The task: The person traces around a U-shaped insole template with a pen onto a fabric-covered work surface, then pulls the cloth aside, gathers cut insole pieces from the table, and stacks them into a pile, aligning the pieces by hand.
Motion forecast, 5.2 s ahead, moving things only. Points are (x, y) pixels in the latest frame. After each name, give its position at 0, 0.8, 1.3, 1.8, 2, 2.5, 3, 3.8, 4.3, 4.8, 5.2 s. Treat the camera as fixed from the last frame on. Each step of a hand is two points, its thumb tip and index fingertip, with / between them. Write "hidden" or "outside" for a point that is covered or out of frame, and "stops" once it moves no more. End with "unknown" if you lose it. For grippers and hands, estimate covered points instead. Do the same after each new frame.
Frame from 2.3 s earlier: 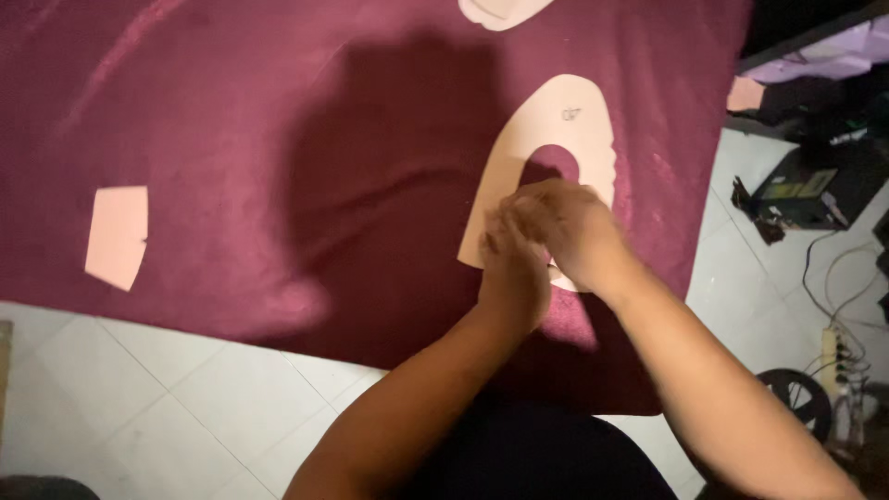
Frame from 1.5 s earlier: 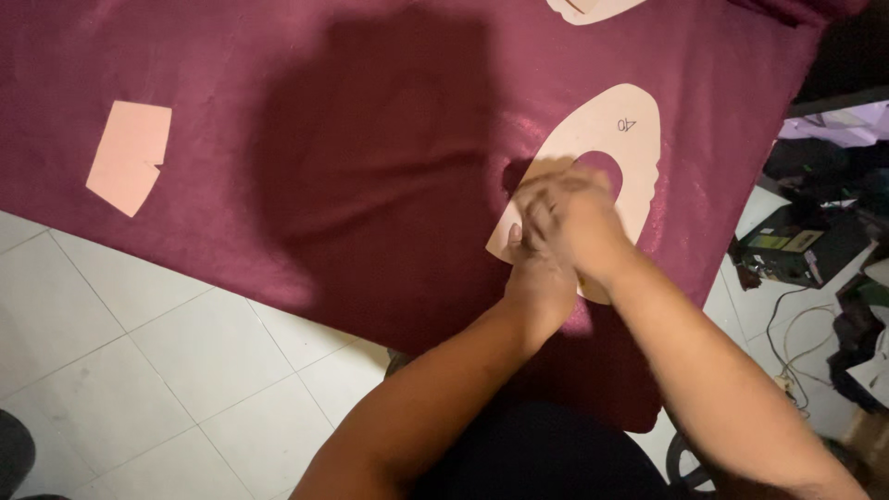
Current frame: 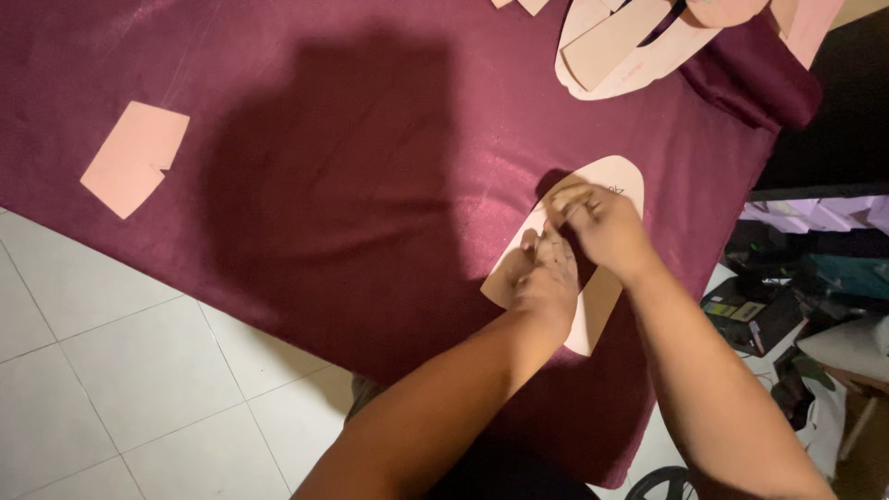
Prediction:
thin yellow pen: (553, 203) (590, 179) (628, 165) (618, 172) (614, 174) (642, 168) (651, 180) (644, 230) (651, 188) (637, 229) (631, 244)
left hand: (523, 302)/(558, 239) (496, 288)/(591, 247) (501, 296)/(596, 249) (529, 335)/(584, 249) (508, 291)/(598, 241) (502, 278)/(599, 243) (529, 324)/(595, 242) (543, 337)/(596, 236) (542, 335)/(597, 233) stops
right hand: (560, 189)/(551, 186) (605, 162)/(595, 159) (637, 158)/(631, 156) (576, 198)/(569, 197) (622, 164)/(610, 161) (653, 153)/(650, 153) (665, 172)/(656, 171) (662, 230)/(652, 225) (667, 178)/(656, 176) (655, 232)/(646, 228) (649, 248)/(640, 246)

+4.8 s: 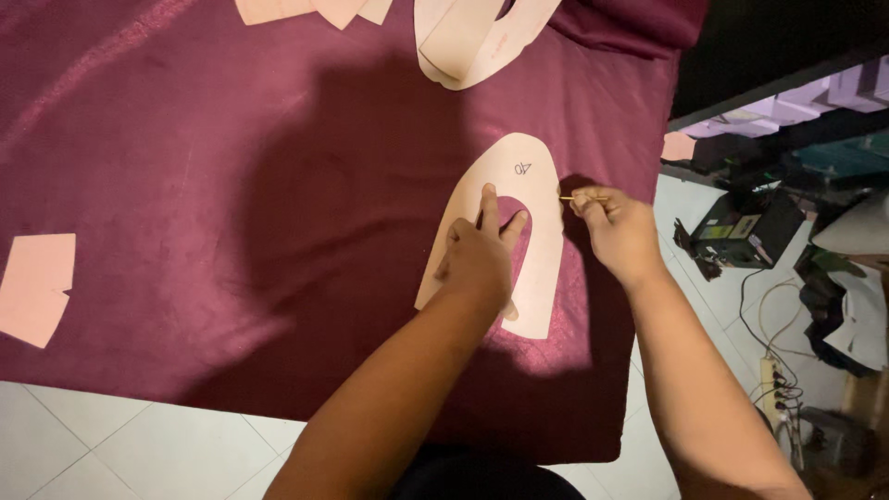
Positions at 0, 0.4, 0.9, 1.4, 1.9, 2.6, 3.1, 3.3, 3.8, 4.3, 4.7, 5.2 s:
thin yellow pen: (569, 199) (569, 215) (567, 212) (570, 229) (567, 265) (553, 336) (554, 339) (554, 324) (556, 340) (547, 337) (541, 336) (516, 329)
left hand: (503, 329)/(526, 212) (501, 323)/(527, 208) (501, 323)/(524, 210) (502, 322)/(525, 208) (502, 321)/(525, 207) (504, 321)/(524, 206) (497, 322)/(521, 208) (497, 320)/(518, 205) (496, 310)/(518, 202) (494, 312)/(515, 205) (492, 311)/(516, 206) (497, 303)/(520, 202)
right hand: (586, 196)/(578, 194) (585, 214)/(579, 213) (583, 208)/(575, 206) (584, 232)/(578, 226) (578, 264)/(573, 263) (562, 341)/(560, 336) (566, 346)/(562, 339) (565, 336)/(562, 328) (566, 347)/(564, 338) (553, 346)/(551, 340) (546, 341)/(548, 336) (525, 340)/(525, 330)

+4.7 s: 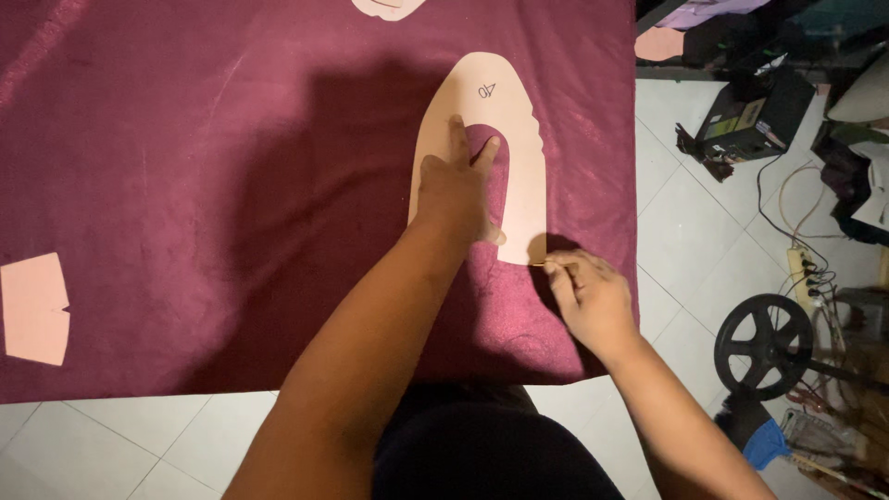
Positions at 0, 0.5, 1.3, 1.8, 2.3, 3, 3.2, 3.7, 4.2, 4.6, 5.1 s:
thin yellow pen: (542, 264) (514, 262) (517, 264) (561, 261) (531, 266) (532, 265) (511, 263) (518, 236) (515, 257) (518, 230) (513, 255)
left hand: (488, 250)/(491, 136) (492, 242)/(494, 130) (494, 248)/(495, 130) (490, 249)/(495, 133) (490, 251)/(490, 133) (491, 250)/(492, 136) (492, 247)/(491, 134) (458, 205)/(490, 139) (448, 188)/(460, 132) (455, 170)/(458, 118) (441, 162)/(448, 115)
right hand: (548, 268)/(549, 262) (525, 271)/(524, 261) (529, 272)/(526, 264) (567, 267)/(566, 260) (538, 275)/(537, 267) (538, 272)/(538, 265) (523, 273)/(521, 266) (523, 242)/(521, 235) (525, 257)/(525, 250) (523, 230)/(525, 230) (521, 257)/(519, 252)

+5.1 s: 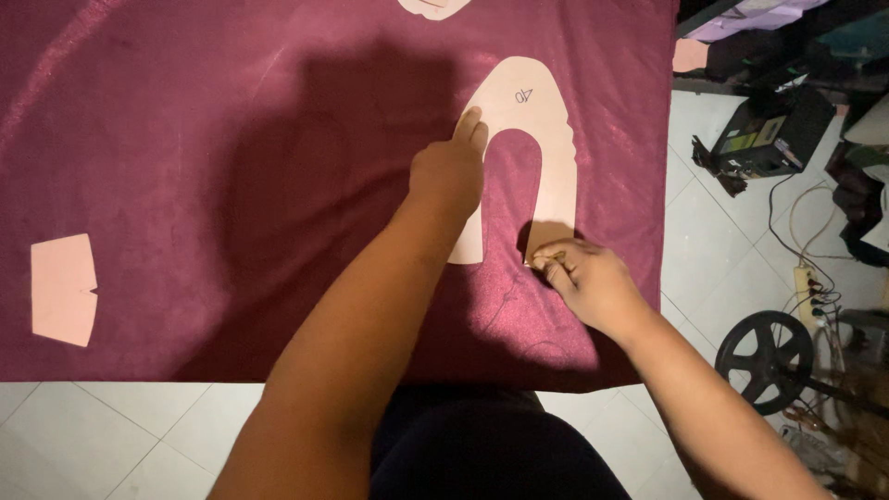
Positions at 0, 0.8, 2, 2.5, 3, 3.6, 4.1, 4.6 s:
thin yellow pen: (538, 260) (559, 158) (536, 129) (517, 137) (523, 135) (505, 147) (503, 165) (504, 162)
left hand: (471, 163)/(481, 116) (463, 163)/(481, 119) (455, 175)/(480, 126) (454, 178)/(483, 128) (454, 181)/(483, 130) (459, 181)/(487, 130) (466, 221)/(491, 122) (474, 208)/(477, 182)
right hand: (546, 262)/(544, 257) (557, 159)/(564, 156) (547, 124)/(544, 122) (529, 130)/(525, 128) (530, 132)/(525, 129) (523, 154)/(513, 152) (515, 174)/(504, 169) (520, 152)/(512, 156)

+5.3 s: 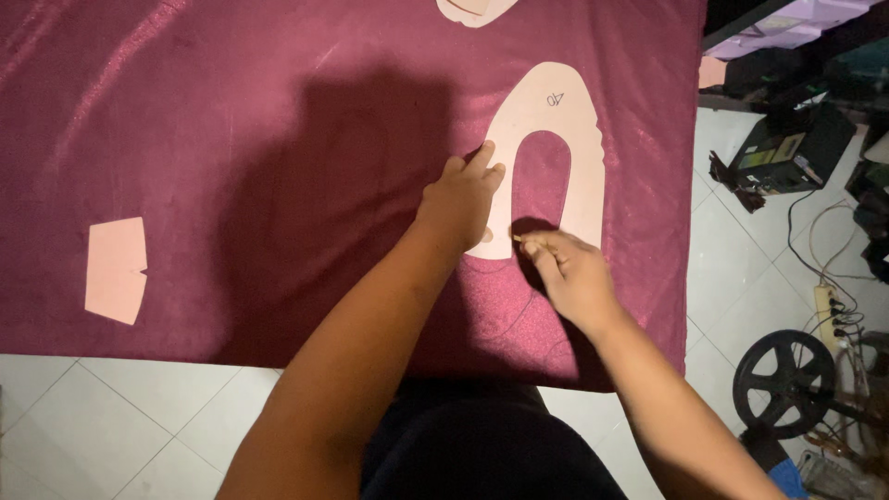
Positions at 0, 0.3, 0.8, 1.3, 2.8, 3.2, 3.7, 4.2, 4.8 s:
thin yellow pen: (521, 239) (521, 248) (497, 259) (478, 253) (508, 257) (634, 286) (718, 338) (764, 330) (680, 251)
left hand: (484, 240)/(500, 167) (483, 240)/(500, 168) (484, 240)/(502, 167) (481, 230)/(503, 163) (483, 240)/(504, 165) (483, 232)/(496, 164) (469, 225)/(474, 192) (573, 343)/(560, 300) (541, 328)/(490, 310)
right hand: (534, 248)/(531, 239) (535, 253)/(531, 246) (508, 264)/(501, 256) (496, 259)/(490, 252) (520, 264)/(517, 256) (641, 285)/(625, 295) (728, 333)/(709, 312) (773, 330)/(747, 315) (675, 255)/(659, 241)

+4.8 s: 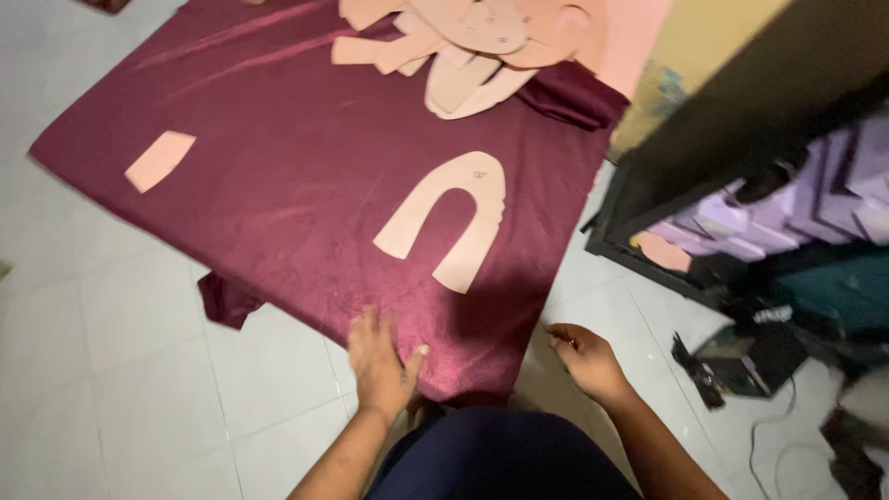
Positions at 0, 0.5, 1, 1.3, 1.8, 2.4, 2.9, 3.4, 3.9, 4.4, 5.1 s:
thin yellow pen: (561, 342) (535, 296) (488, 313) (466, 302) (398, 298) (396, 307) (401, 303) (395, 304) (393, 308) (409, 304) (408, 300)
maroon fabric sheet: (333, 153) (342, 181) (338, 184) (339, 182) (337, 182) (327, 171) stops
left hand: (422, 349)/(389, 316) (376, 340)/(371, 366) (364, 342)/(338, 312) (304, 382)/(287, 352) (301, 351)/(289, 319) (286, 304)/(298, 256) (280, 306)/(301, 260) unknown
right hand: (553, 340)/(550, 331) (523, 302)/(515, 282) (482, 286)/(468, 309) (450, 304)/(441, 312) (389, 299)/(388, 294) (389, 301)/(391, 298) (391, 299)/(393, 297) (390, 301)/(390, 299) (386, 305)/(385, 304) (399, 306)/(402, 305) (405, 297)/(405, 293)

